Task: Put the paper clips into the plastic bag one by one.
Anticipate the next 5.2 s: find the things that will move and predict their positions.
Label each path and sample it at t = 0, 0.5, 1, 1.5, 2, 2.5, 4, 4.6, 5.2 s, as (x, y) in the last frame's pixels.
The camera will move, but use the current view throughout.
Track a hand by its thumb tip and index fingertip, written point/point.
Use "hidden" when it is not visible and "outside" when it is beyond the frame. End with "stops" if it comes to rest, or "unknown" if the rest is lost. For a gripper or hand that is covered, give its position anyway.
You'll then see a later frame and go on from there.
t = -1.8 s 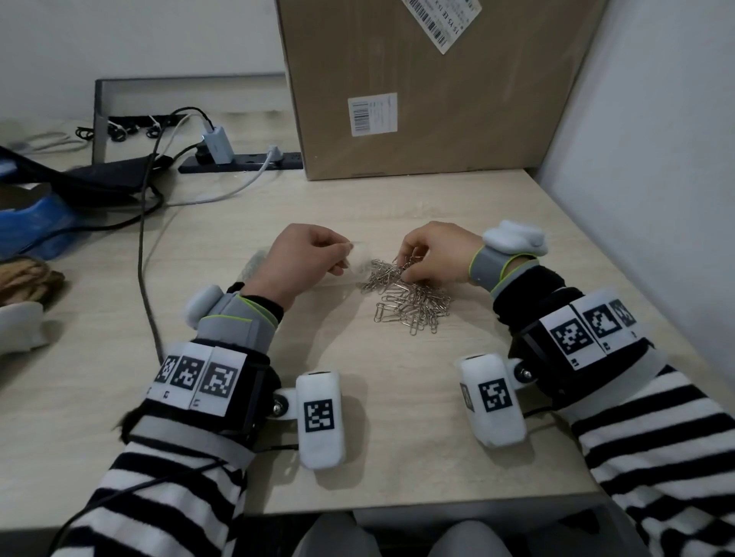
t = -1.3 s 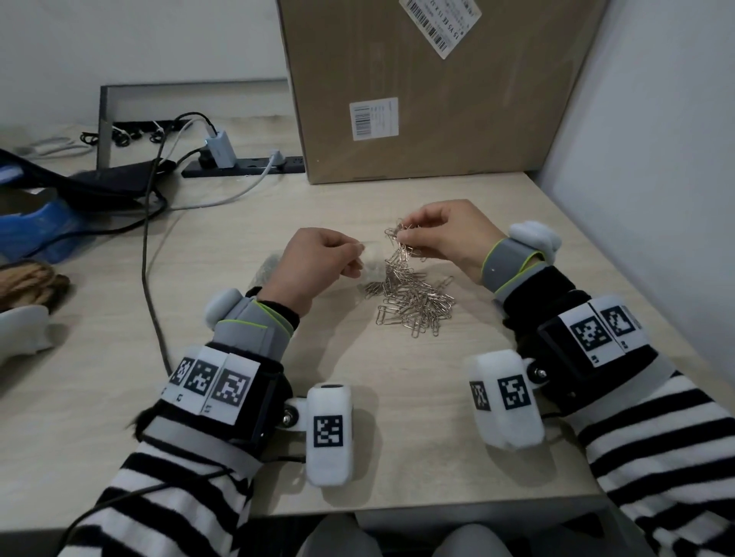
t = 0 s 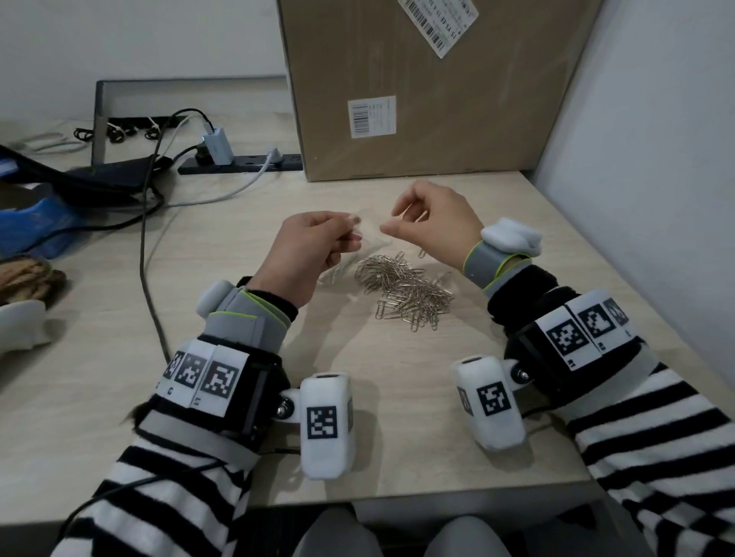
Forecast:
small clear plastic bag: (354, 249) (345, 202) (303, 204) (323, 243) (324, 248) (324, 249) (320, 247) (326, 249) (317, 243)
pile of metal paper clips: (405, 291) (405, 291) (405, 291) (405, 289) (406, 291) (401, 292) (381, 286) stops
left hand: (350, 220)/(360, 221) (314, 146)/(321, 150) (282, 150)/(284, 152) (317, 210)/(321, 213) (314, 225)/(319, 226) (313, 229)/(317, 232) (309, 228)/(314, 228) (317, 231)/(322, 233) (308, 224)/(313, 223)
right hand: (380, 223)/(392, 216) (359, 142)/(366, 153) (419, 189)/(417, 204) (404, 252)/(402, 242) (462, 242)/(475, 265) (420, 256)/(417, 277) (382, 253)/(383, 269) (364, 299)/(377, 263) (382, 280)/(385, 264)

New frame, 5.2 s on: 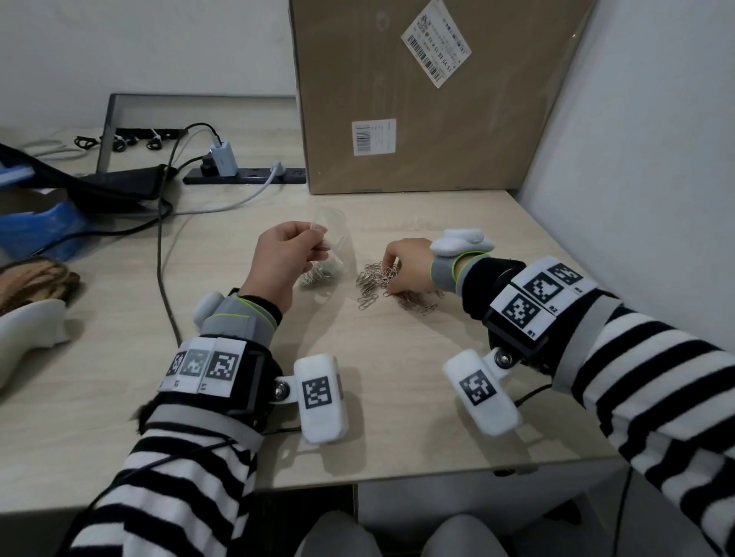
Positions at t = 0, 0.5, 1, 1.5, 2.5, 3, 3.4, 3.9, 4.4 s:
small clear plastic bag: (330, 250) (337, 253) (351, 248) (349, 253) (350, 247) (320, 221) (293, 223) (337, 251) (330, 252)
small bunch of paper clips: hidden (389, 270) (392, 205) (362, 217) hidden hidden hidden hidden hidden
left hand: (321, 232)/(326, 231) (327, 235)/(332, 235) (343, 233)/(349, 229) (350, 225)/(355, 226) (343, 222)/(348, 218) (307, 184)/(309, 174) (272, 179)/(274, 171) (330, 230)/(334, 228) (319, 229)/(326, 224)
right hand: (387, 286)/(388, 271) (388, 276)/(386, 272) (391, 208)/(394, 201) (361, 218)/(363, 213) (352, 217)/(355, 201) (344, 169)/(346, 182) (384, 226)/(382, 240) (420, 267)/(428, 279) (434, 233)/(433, 252)

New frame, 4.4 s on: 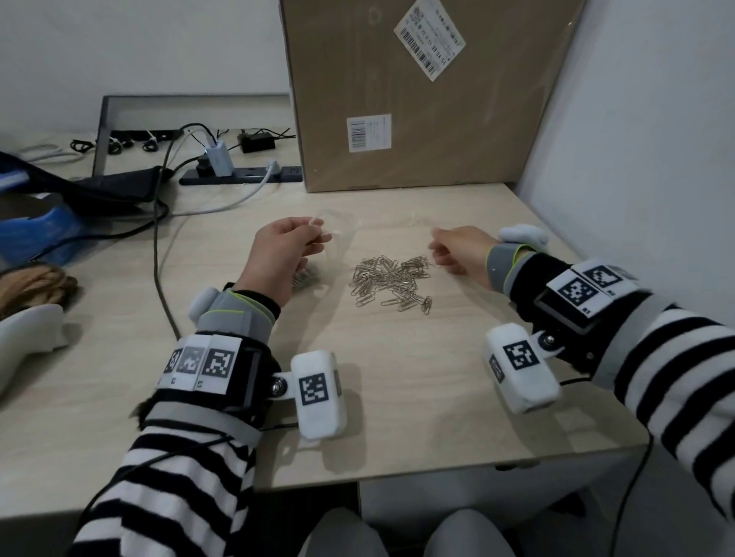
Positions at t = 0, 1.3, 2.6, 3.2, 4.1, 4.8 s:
small clear plastic bag: (326, 250) (314, 251) (345, 256) (356, 263) (352, 261) (349, 259)
small bunch of paper clips: hidden hidden hidden (404, 277) (363, 218) (355, 229)
left hand: (315, 227)/(322, 222) (303, 222)/(309, 218) (343, 236)/(354, 229) (346, 244)/(357, 239) (350, 234)/(357, 234) (349, 230)/(358, 230)
right hand: (431, 229)/(430, 248) (341, 277)/(338, 298) (390, 289)/(388, 274) (401, 281)/(399, 281) (361, 212)/(364, 206) (358, 209)/(353, 219)

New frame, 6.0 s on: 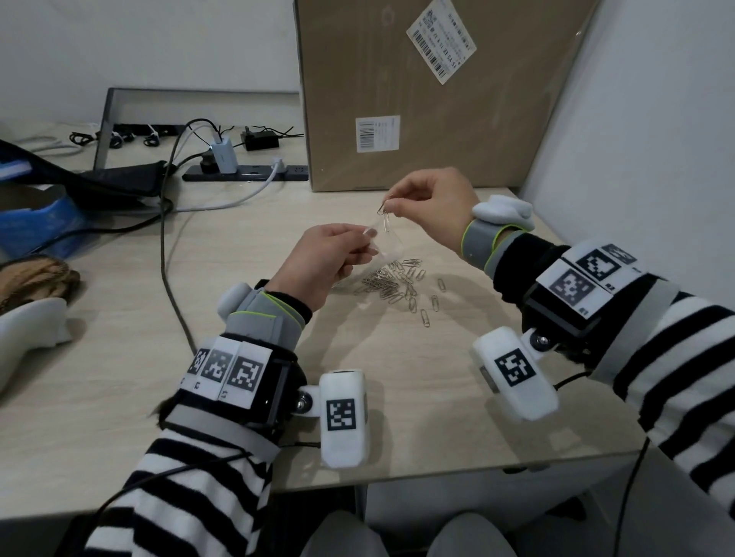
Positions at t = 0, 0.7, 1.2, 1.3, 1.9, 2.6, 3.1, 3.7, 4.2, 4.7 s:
small clear plastic bag: (370, 255) (366, 251) (311, 238) (310, 238) (315, 245) (332, 248) (338, 251) (344, 253) stops
pile of metal paper clips: (397, 281) (397, 281) (398, 290) (399, 289) (405, 280) (409, 281) (411, 287) (396, 278) (406, 283) (406, 283)
left hand: (368, 236)/(377, 234) (357, 229)/(367, 226) (285, 209)/(295, 199) (280, 213)/(290, 200) (291, 219)/(301, 207) (316, 225)/(330, 220) (324, 228)/(339, 227) (331, 231)/(344, 230) (333, 230)/(345, 231) (337, 229)/(347, 230)
right hand: (384, 205)/(384, 205) (382, 212)/(381, 211) (363, 267)/(356, 274) (350, 271)/(339, 275) (376, 255)/(365, 247) (394, 247)/(394, 242) (423, 234)/(407, 251) (405, 263)/(395, 302) (439, 245)/(445, 272) (413, 265)/(421, 243)

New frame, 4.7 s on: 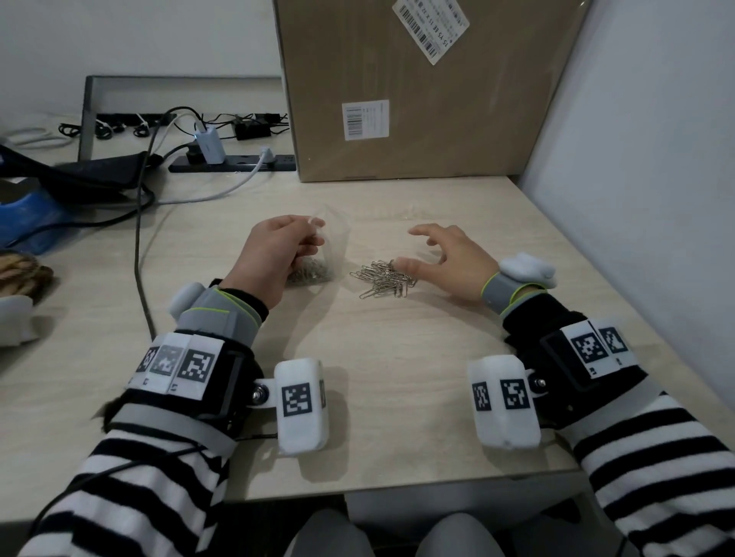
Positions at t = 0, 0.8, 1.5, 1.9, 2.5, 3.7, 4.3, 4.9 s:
small clear plastic bag: (323, 248) (332, 250) (354, 249) (346, 255) (344, 256) (311, 241) (310, 239) (302, 239)
small bunch of paper clips: hidden hidden (394, 214) (362, 231) (354, 231) hidden hidden hidden
left hand: (314, 222)/(324, 223) (323, 228)/(334, 228) (354, 234)/(360, 234) (351, 237)/(361, 234) (351, 237)/(359, 235) (292, 211)/(305, 206) (291, 211)/(302, 205) (279, 214)/(291, 204)
right hand: (394, 261)/(406, 236) (385, 280)/(384, 267) (394, 217)/(394, 218) (359, 236)/(369, 239) (355, 222)/(354, 224) (395, 248)/(391, 273) (353, 255)/(338, 280) (353, 233)/(347, 245)

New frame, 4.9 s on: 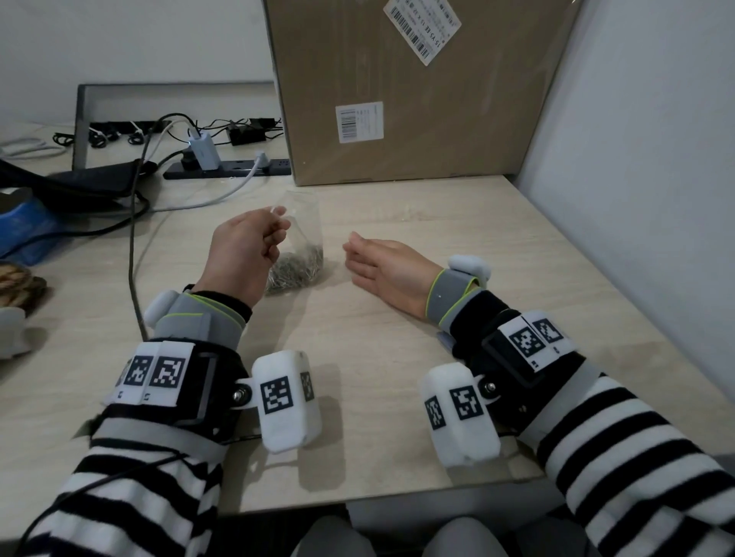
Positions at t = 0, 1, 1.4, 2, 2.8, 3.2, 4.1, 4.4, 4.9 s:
small clear plastic bag: (297, 243) (304, 247) (309, 249) (338, 254) (362, 263) (364, 264) (327, 247) (319, 245) (318, 246)
small bunch of paper clips: hidden hidden hidden hidden (393, 241) (377, 251) hidden hidden hidden
left hand: (274, 218)/(286, 209) (285, 218)/(296, 216) (294, 221)/(305, 219) (328, 233)/(339, 233) (363, 253)/(367, 253) (365, 253)/(375, 250) (313, 213)/(321, 211) (298, 218)/(309, 211) (298, 217)/(309, 213)
right hand: (348, 236)/(344, 248) (387, 233)/(367, 265) (386, 293)/(386, 257) (398, 277)/(399, 272) (389, 230)/(391, 228) (377, 238)/(376, 237) (423, 209)/(418, 245) (402, 233)/(405, 267) (395, 240)/(387, 264)

